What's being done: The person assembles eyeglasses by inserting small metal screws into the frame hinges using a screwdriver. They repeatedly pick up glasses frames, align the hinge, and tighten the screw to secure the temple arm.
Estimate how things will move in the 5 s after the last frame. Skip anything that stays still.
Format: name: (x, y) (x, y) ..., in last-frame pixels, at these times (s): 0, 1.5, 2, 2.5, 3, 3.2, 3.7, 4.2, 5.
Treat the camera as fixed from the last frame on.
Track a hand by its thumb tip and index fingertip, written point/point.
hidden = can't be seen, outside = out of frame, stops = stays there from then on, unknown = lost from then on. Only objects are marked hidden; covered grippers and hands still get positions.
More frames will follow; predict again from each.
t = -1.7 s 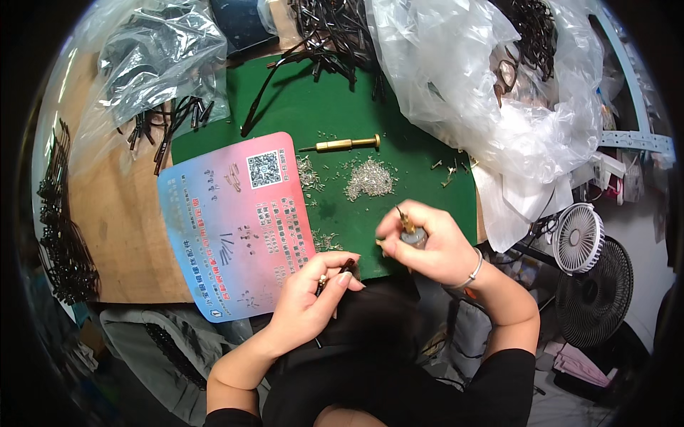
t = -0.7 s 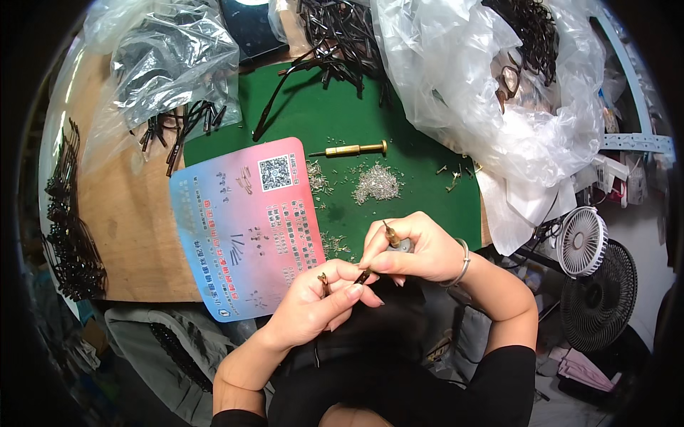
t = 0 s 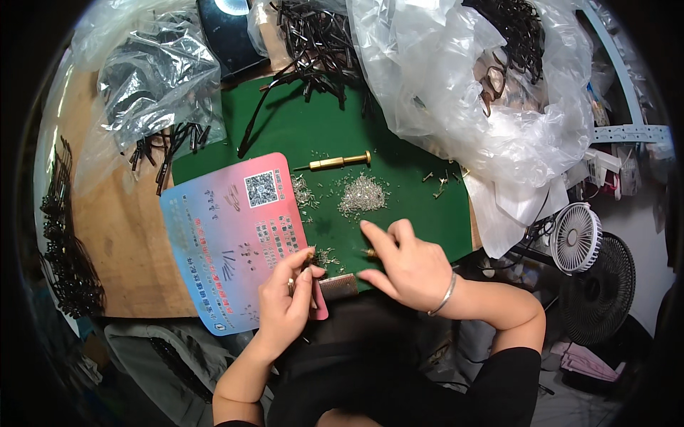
brass screwdriver with gray-blue handle: (373, 253) hidden (339, 275) (337, 270) hidden hidden hidden hidden hidden
dark brown eyeglass frame front: (492, 86) (492, 86) (492, 86) (492, 86) (492, 86) (492, 86) (476, 98) (516, 136) (312, 303)
dark eyeglass temple arm 1: (308, 290) (309, 283) (312, 286) (309, 277) (273, 256) (285, 239) (284, 273) (231, 234) (243, 278)
dark eyeglass temple arm 2: hidden hidden hidden hidden hidden hidden (255, 298) (259, 293) (298, 311)
left hand: (309, 272)/(312, 251) (317, 269)/(315, 250) (315, 269)/(315, 248) (313, 266)/(314, 247) (283, 253)/(265, 218) (286, 243)/(294, 229) (269, 285)/(265, 243) (266, 252)/(265, 248) (291, 257)/(290, 250)
right hand: (367, 272)/(369, 223) (352, 288)/(335, 262) (342, 286)/(325, 261) (333, 279)/(325, 265) (362, 275)/(350, 244) (367, 257)/(361, 229) (470, 84)/(486, 84) (499, 161)/(489, 150) (357, 286)/(336, 259)

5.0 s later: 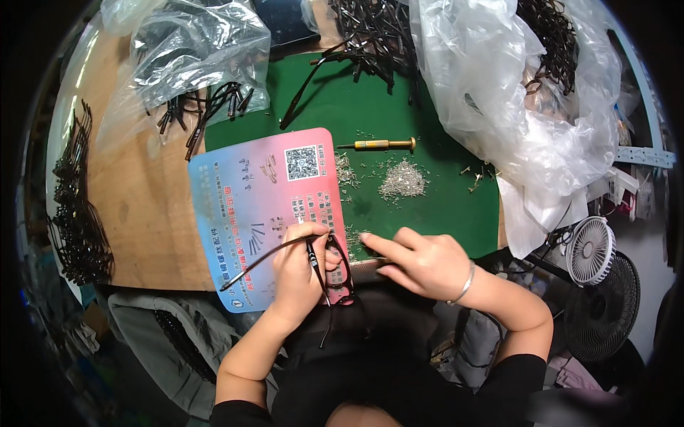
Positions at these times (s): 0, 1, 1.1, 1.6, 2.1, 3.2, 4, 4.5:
brass screwdriver with gray-blue handle: hidden hidden (392, 237) (392, 239) (391, 238) (378, 248) (391, 241) (403, 240)
dark brown eyeglass frame front: (344, 284) (336, 292) (341, 292) (338, 292) (338, 294) (340, 299) (333, 267) (323, 239)
dark eyeglass temple arm 1: (269, 253) (273, 270) (285, 277) (292, 285) (282, 274) (278, 264) (265, 264) (271, 196)
dark eyeglass temple arm 2: (324, 292) (330, 304) (335, 301) (326, 309) (320, 310) (319, 311) (314, 291) (257, 295)
left hand: (323, 236)/(322, 229) (317, 246)/(319, 237) (319, 246)/(322, 238) (322, 247)/(325, 238) (330, 247)/(333, 238) (326, 243)/(330, 239) (313, 221)/(316, 213) (284, 241)/(289, 220)
right hand: (387, 272)/(369, 242) (393, 260)/(383, 232) (387, 256)/(372, 229) (379, 257)/(366, 225) (378, 258)/(354, 234) (370, 267)/(345, 249) (374, 267)/(364, 237) (391, 260)/(378, 233)

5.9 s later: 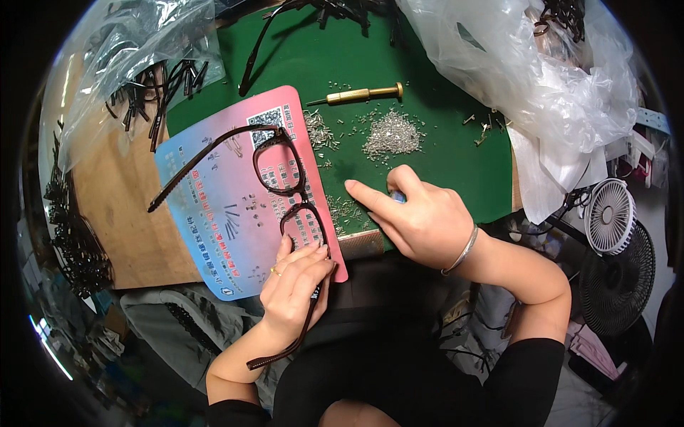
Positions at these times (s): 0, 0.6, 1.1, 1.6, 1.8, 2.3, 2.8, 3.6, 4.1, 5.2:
brass screwdriver with gray-blue handle: (397, 197) (393, 206) (380, 247) (369, 239) (368, 240) (381, 217) (381, 221) (475, 109) (470, 186) (397, 237)
dark brown eyeglass frame front: (296, 200) (299, 197) (305, 195) (305, 193) (305, 193) (158, 274) (168, 270) stops
dark eyeglass temple arm 1: (207, 149) (212, 146) (219, 151) (225, 143) (227, 140) (171, 202) (179, 200) stops
dark eyeglass temple arm 2: (302, 334) (307, 306) (307, 325) (308, 324) (306, 320) (125, 225) stops
dark eyeglass temple arm 3: (162, 108) (162, 108) (162, 108) (162, 108) (162, 108) (162, 108) (164, 103) (199, 194) hidden hidden
left hand: (327, 266)/(328, 262) (327, 262)/(323, 258) (328, 258)/(324, 260) (329, 258)/(323, 260) (334, 258)/(323, 262) (213, 256)/(206, 256) (159, 129)/(150, 126) (175, 214)/(170, 212) (317, 197)/(330, 171) (374, 280)/(390, 254)
right hand: (385, 220)/(359, 188) (381, 230)/(354, 207) (372, 264)/(341, 255) (365, 258)/(338, 239) (364, 259)/(340, 238) (381, 238)/(368, 210) (381, 238)/(371, 212) (461, 122)/(467, 113) (447, 201)/(449, 194) (378, 279)/(384, 228)

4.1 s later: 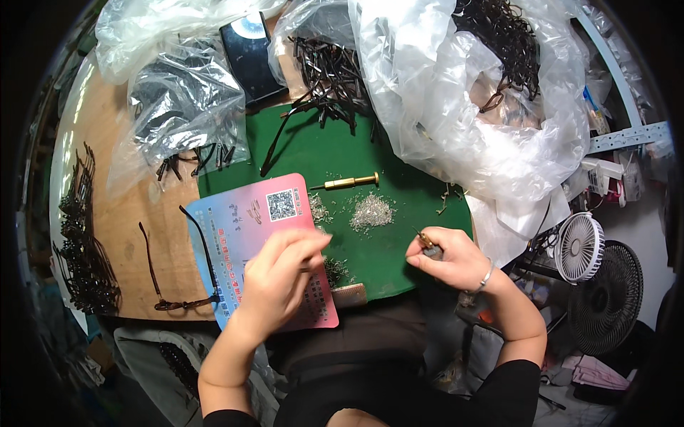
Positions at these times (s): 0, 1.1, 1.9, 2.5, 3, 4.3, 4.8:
brass screwdriver with gray-blue handle: (430, 246) (376, 289) (401, 251) (344, 289) (346, 285) (426, 245) (451, 216)
dark eyeglass temple arm 4: (277, 137) (277, 137) (277, 137) (277, 137) (277, 137) (254, 196) (278, 316)
left hand: (315, 255)/(325, 237) (358, 322)/(370, 301) (317, 294)/(320, 274) (328, 285)/(327, 268) (326, 282)/(327, 264) (254, 230)/(241, 205) (298, 318)/(279, 305)
right hand: (411, 259)/(414, 253) (361, 320)/(365, 284) (389, 261)/(380, 238) (356, 301)/(336, 281) (348, 292)/(339, 281) (420, 251)/(417, 241) (445, 227)/(449, 217)

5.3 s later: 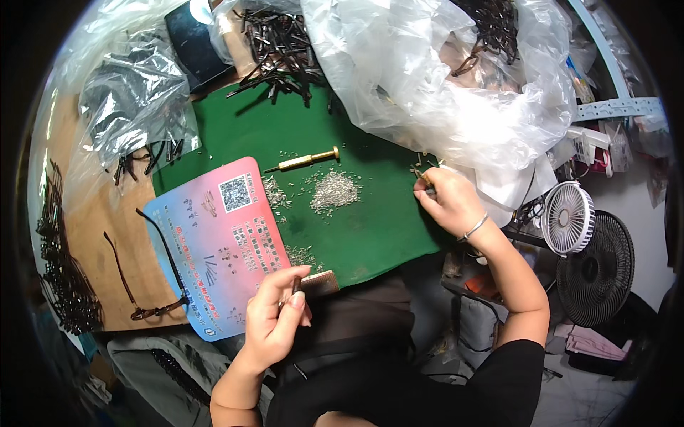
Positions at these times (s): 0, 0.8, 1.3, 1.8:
brass screwdriver with gray-blue handle: (424, 181) (361, 272) (345, 256) (361, 229)
dark eyeglass temple arm 3: (293, 364) (314, 356) hidden hidden
dark eyeglass temple arm 4: (295, 290) (320, 293) (317, 298) (286, 275)
left hand: (300, 293)/(305, 267) (324, 294)/(330, 276) (315, 298)/(325, 275) (287, 277)/(290, 257)
right hand: (421, 192)/(425, 187) (326, 277)/(327, 266) (332, 279)/(339, 247) (352, 247)/(335, 218)

